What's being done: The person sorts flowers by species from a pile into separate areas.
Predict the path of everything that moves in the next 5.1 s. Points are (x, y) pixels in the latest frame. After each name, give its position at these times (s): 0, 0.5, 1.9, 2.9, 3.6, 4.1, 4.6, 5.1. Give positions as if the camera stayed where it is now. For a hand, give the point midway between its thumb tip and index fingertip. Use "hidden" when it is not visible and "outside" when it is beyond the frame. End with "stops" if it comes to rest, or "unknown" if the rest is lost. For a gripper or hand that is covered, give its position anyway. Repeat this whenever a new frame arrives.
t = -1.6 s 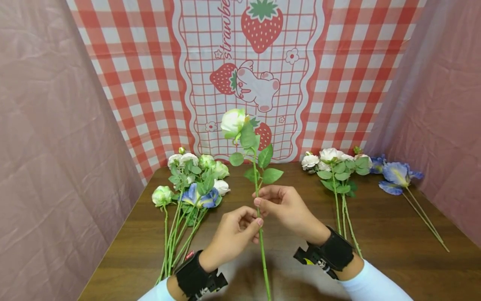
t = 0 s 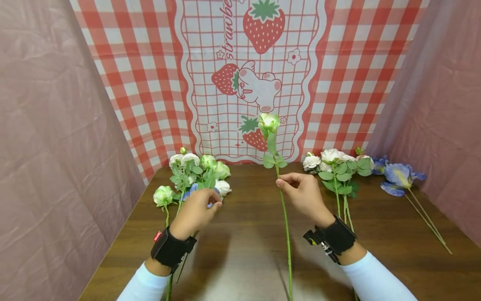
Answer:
pale green rose: (279, 177) (282, 181) (286, 192) (280, 202) (282, 200) stops
left hand: (226, 203) (205, 216) (199, 226) (199, 225) (200, 225) (199, 220) (194, 216) (186, 207)
right hand: (281, 180) (284, 181) (292, 195) (292, 216) (290, 214) (287, 213) (284, 209) (284, 209)

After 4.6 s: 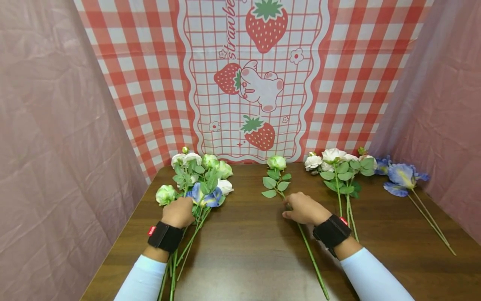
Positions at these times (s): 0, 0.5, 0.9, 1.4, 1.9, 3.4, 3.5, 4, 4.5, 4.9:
white rose: (186, 186) (186, 187) (185, 187) (183, 187) (178, 185) (201, 180) (204, 182) (224, 188) (241, 198) (245, 200)
left hand: (196, 215) (189, 206) (187, 208) (185, 204) (183, 187) (206, 174) (209, 176) (226, 185) (240, 198) (243, 201)
right hand: (286, 209) (286, 209) (285, 210) (285, 209) (285, 209) (264, 196) (262, 196) (251, 208) (247, 217) (248, 220)

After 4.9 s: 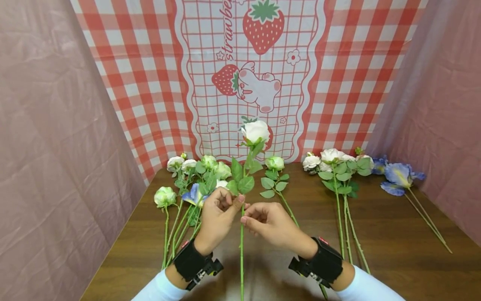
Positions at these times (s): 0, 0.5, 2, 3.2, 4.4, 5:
white rose: (243, 201) (246, 201) (248, 200) (316, 165) (336, 181) (337, 185)
left hand: (241, 201) (248, 200) (250, 201) (202, 191) (194, 204) (193, 212)
right hand: (247, 221) (251, 218) (249, 216) (316, 163) (338, 184) (339, 190)

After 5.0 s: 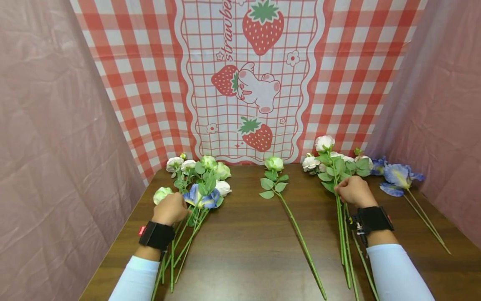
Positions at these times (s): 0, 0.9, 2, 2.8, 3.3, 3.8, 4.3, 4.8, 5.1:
white rose: (336, 186) (335, 186) (326, 188) (315, 191) (306, 196) (308, 190) (323, 180) (337, 182) (336, 187)
right hand: (339, 191) (339, 190) (329, 186) (322, 190) (313, 206) (318, 202) (325, 190) (342, 193) (343, 197)

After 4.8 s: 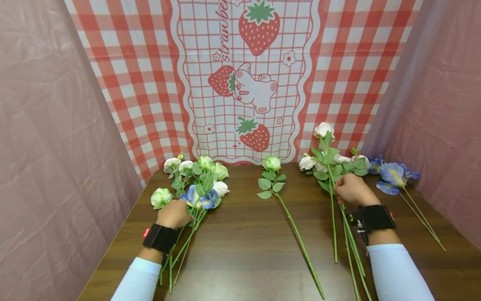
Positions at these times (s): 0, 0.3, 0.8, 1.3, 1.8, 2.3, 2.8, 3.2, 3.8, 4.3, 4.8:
pale green rose with bud: (204, 186) (204, 186) (204, 186) (204, 186) (199, 185) (187, 186) (179, 179) (179, 178) (198, 180) (212, 181) (232, 185)
left hand: (194, 217) (194, 216) (194, 217) (193, 216) (191, 211) (189, 203) (183, 188) (187, 185) (205, 186) (219, 191) (239, 201)
right hand: (339, 192) (340, 196) (337, 197) (335, 182) (329, 179) (325, 179) (321, 180) (317, 180) (298, 177) (281, 183) (262, 195)

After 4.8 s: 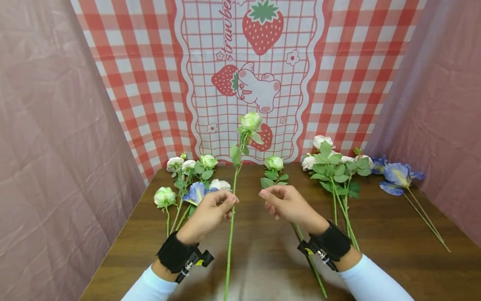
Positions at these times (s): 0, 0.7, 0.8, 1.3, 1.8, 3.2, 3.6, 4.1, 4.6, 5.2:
pale green rose with bud: (235, 184) (257, 192) (256, 192) (256, 193) (256, 191) (254, 193) (261, 188) (276, 177) (284, 179) (285, 184)
left hand: (242, 200) (261, 218) (263, 219) (265, 220) (265, 220) (264, 221) (257, 212) (219, 201) (195, 208) (195, 221)
right hand: (265, 195) (255, 203) (255, 204) (256, 204) (257, 203) (259, 204) (265, 196) (279, 180) (287, 180) (288, 187)

